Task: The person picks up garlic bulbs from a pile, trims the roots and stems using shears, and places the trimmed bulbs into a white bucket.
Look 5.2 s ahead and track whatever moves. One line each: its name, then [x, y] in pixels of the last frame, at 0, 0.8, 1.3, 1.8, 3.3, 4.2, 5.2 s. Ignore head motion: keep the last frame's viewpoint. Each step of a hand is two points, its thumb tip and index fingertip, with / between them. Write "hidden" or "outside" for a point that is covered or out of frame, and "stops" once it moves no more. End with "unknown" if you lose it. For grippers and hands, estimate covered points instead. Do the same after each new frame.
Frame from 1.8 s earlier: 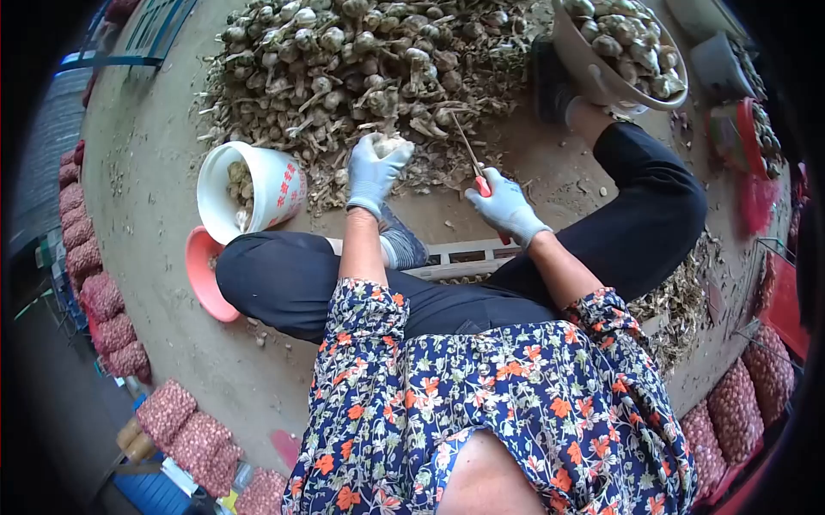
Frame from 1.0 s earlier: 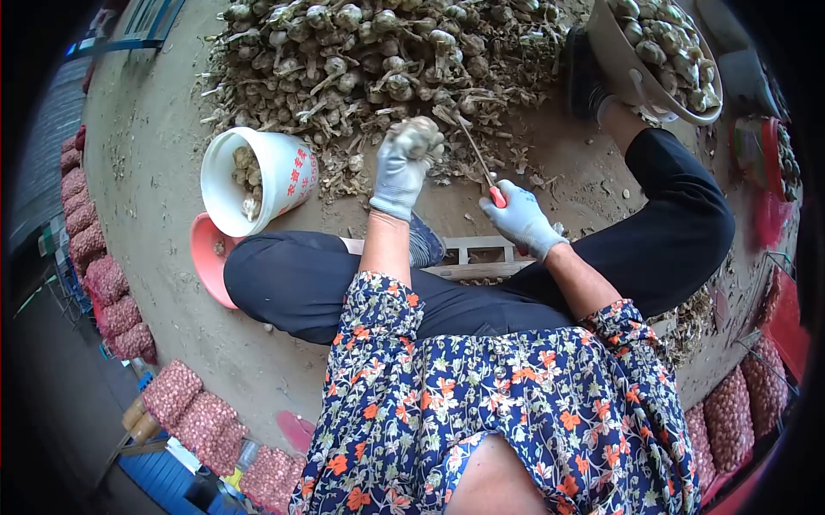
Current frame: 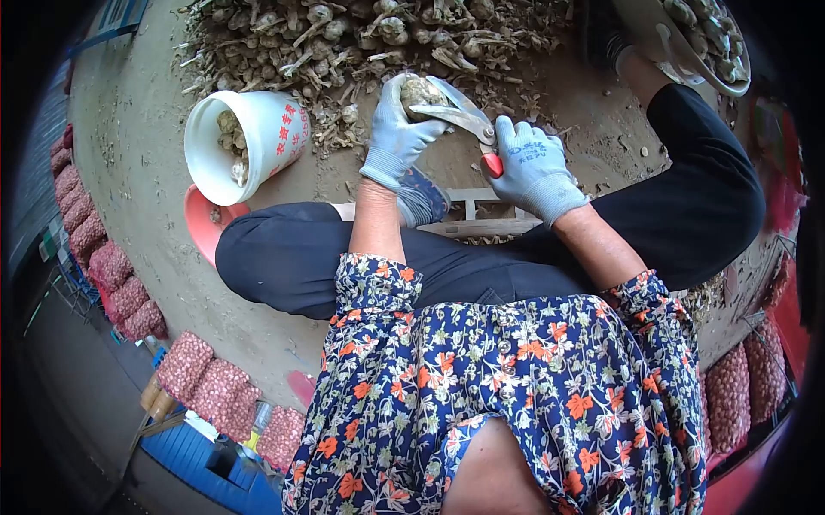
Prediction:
red-handled shears: [485, 135] [504, 141] [493, 132] [476, 98] [490, 139] [467, 114] [474, 131]
garlic bulb: [420, 97] [232, 143] hidden hidden hidden hidden hidden
garlic bulb: hidden hidden hidden hidden hidden [407, 41] [413, 93]
left hand: [444, 124]/[418, 78] [255, 123]/[219, 137] [405, 12]/[378, 15] [427, 75]/[409, 35] [216, 120]/[198, 131] [380, 33]/[403, 31] [440, 115]/[407, 74]
right hand: [490, 158]/[506, 135] [505, 163]/[520, 156] [491, 152]/[509, 148] [481, 126]/[498, 104] [467, 154]/[477, 166] [446, 132]/[454, 138] [483, 158]/[498, 129]

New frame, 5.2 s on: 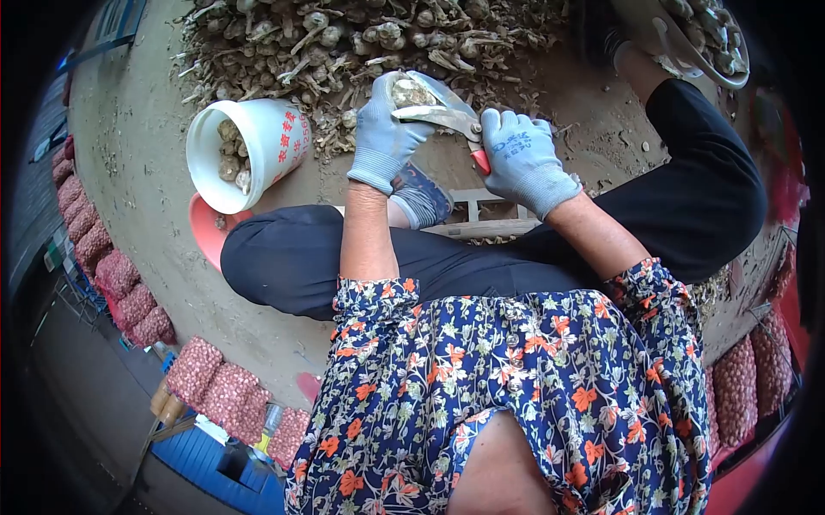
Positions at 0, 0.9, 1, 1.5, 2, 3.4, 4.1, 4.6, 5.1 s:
red-handled shears: [472, 130] [492, 126] [491, 126] [488, 126] [472, 117] [485, 143] [487, 136] [476, 132] [457, 127]
garlic bulb: hidden hidden hidden [380, 63] [403, 91] [410, 115] hidden hidden hidden
garlic bulb: hidden hidden hidden hidden hidden hidden hidden [319, 64] [379, 98]
left hand: [438, 115]/[405, 77] [241, 117]/[215, 120] [310, 66]/[299, 59] [385, 63]/[361, 46] [410, 85]/[411, 80] [432, 137]/[418, 97] [220, 144]/[195, 153] [338, 65]/[306, 61] [406, 127]/[376, 73]
right hand: [481, 156]/[495, 127] [487, 147]/[502, 144] [485, 147]/[502, 145] [484, 147]/[500, 144] [471, 141]/[486, 118] [498, 168]/[505, 140] [483, 154]/[498, 147] [475, 152]/[491, 146] [473, 155]/[476, 116]

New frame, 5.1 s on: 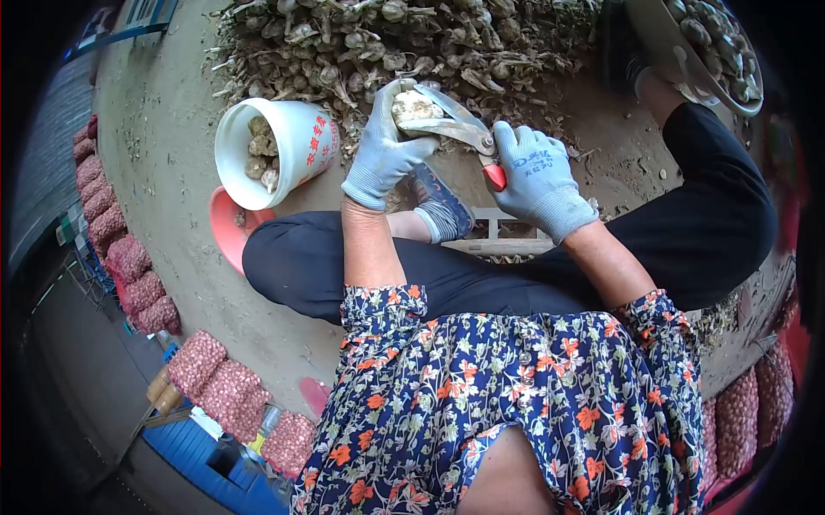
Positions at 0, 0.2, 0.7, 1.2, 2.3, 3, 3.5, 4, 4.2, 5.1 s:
red-handled shears: [485, 144] [498, 158] [510, 175] [492, 164] [497, 131] [513, 163] [509, 148] [513, 166] [509, 176] [515, 158]
garlic bulb: [414, 109] [432, 118] [392, 100] [341, 117] hidden hidden hidden hidden hidden hidden
garlic bulb: hidden hidden hidden hidden [432, 66] [444, 85] [442, 110] [454, 124] [446, 131] [241, 122]
left hand: [437, 141]/[412, 85] [453, 149]/[430, 96] [403, 111]/[395, 87] [345, 119]/[337, 101] [439, 85]/[427, 46] [454, 105]/[436, 69] [462, 139]/[453, 92] [467, 153]/[474, 113] [466, 155]/[470, 129] [247, 123]/[230, 126]
right hand: [499, 172]/[504, 135] [505, 188]/[519, 159] [493, 202]/[507, 195] [471, 183]/[482, 193] [493, 154]/[509, 143] [508, 190]/[525, 177] [514, 176]/[529, 150] [525, 199]/[535, 173] [518, 203]/[528, 183] [513, 180]/[528, 175]

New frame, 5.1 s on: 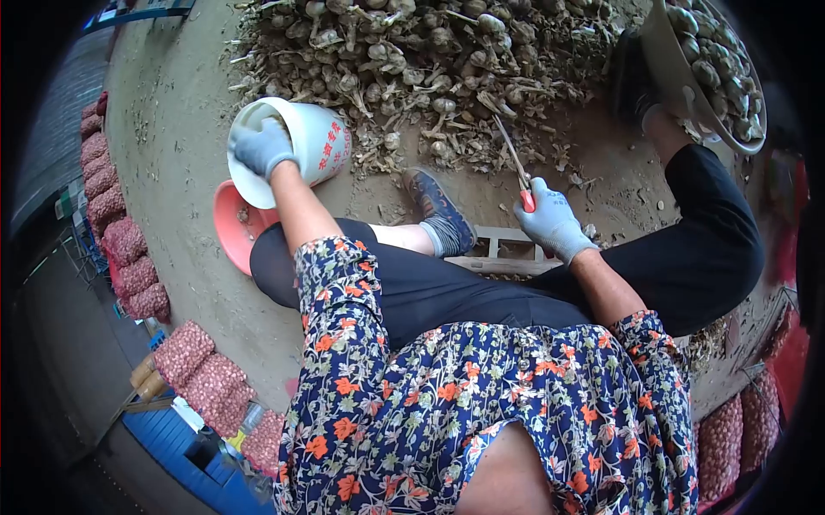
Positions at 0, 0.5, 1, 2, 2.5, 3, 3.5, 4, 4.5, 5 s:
red-handled shears: [523, 182] [513, 177] [511, 149] [523, 178] [519, 179] [532, 180] [509, 185] [509, 190] [526, 186] [511, 158]
garlic bulb: hidden [360, 83] [449, 107] [475, 127] [486, 124] [480, 135] [451, 126] [367, 122] hidden hidden
left hand: [268, 121]/[251, 121] [374, 77]/[362, 77] [470, 131]/[448, 89] [496, 151]/[474, 107] [500, 141]/[474, 108] [498, 155]/[482, 118] [442, 135]/[459, 110] [382, 119]/[350, 102] [438, 77]/[431, 78] [455, 112]/[457, 83]
right hand: [520, 202]/[534, 199] [510, 194]/[525, 192] [520, 176]/[531, 151] [524, 202]/[542, 183] [519, 213]/[537, 191] [536, 204]/[549, 197] [492, 213]/[502, 199] [495, 213]/[507, 220] [506, 203]/[512, 199] [512, 181]/[525, 170]

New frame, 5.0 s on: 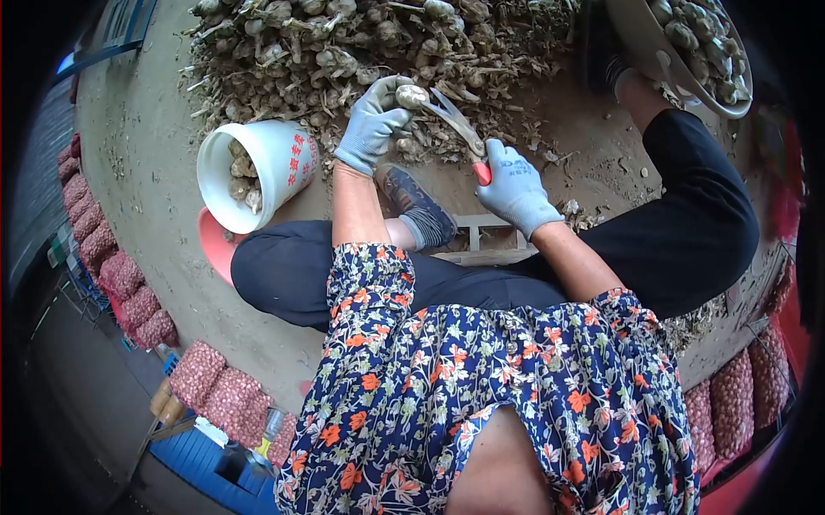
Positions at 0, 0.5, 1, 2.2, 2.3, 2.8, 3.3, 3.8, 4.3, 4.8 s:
red-handled shears: [476, 148] [475, 165] [480, 165] [502, 162] [503, 164] [481, 158] [477, 161] [480, 153] [467, 176] [479, 180]
garlic bulb: [411, 97] [416, 127] [416, 125] hidden hidden hidden hidden hidden hidden hidden
garlic bulb: hidden hidden hidden hidden [358, 142] [408, 101] [424, 132] [415, 128] [412, 128] hidden
left hand: [410, 111]/[408, 80] [425, 149]/[423, 112] [432, 140]/[411, 106] [350, 126]/[350, 123] [366, 133]/[364, 130] [421, 111]/[402, 93] [437, 147]/[421, 115] [428, 133]/[412, 108] [414, 129]/[417, 121] [276, 100]/[256, 105]
right hand: [479, 172]/[492, 158] [484, 191]/[495, 169] [483, 186]/[498, 171] [478, 178]/[489, 184] [478, 178]/[490, 182] [480, 182]/[497, 174] [486, 190]/[497, 171] [485, 179]/[502, 169] [449, 200]/[463, 201] [463, 197]/[475, 205]

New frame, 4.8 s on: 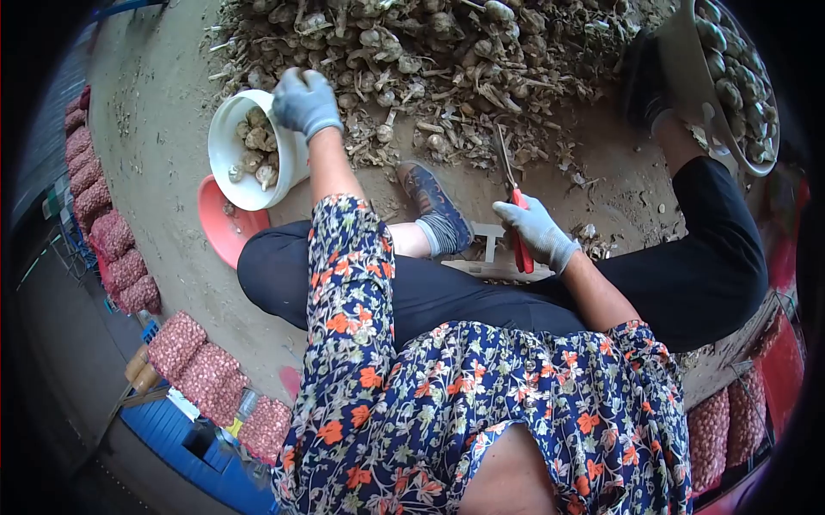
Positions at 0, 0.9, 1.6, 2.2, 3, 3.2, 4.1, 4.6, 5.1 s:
red-handled shears: [513, 192] [515, 187] [501, 176] [538, 171] [524, 187] [531, 182] [527, 200] [530, 191] [519, 186]
garlic bulb: hidden hidden [460, 105] [480, 128] [472, 150] [467, 153] [478, 169] [253, 157] hidden
left hand: [313, 72]/[289, 74] [388, 84]/[376, 89] [476, 116]/[442, 101] [478, 155]/[472, 98] [491, 181]/[473, 109] [480, 176]/[464, 110] [491, 200]/[495, 142] [282, 135]/[245, 149] [410, 58]/[376, 53]
right hand: [495, 206]/[505, 216] [499, 204]/[515, 208] [480, 198]/[489, 193] [535, 198]/[551, 183] [534, 213]/[545, 192] [532, 208]/[544, 193] [533, 224]/[545, 200] [524, 213]/[540, 206] [518, 206]/[532, 197]

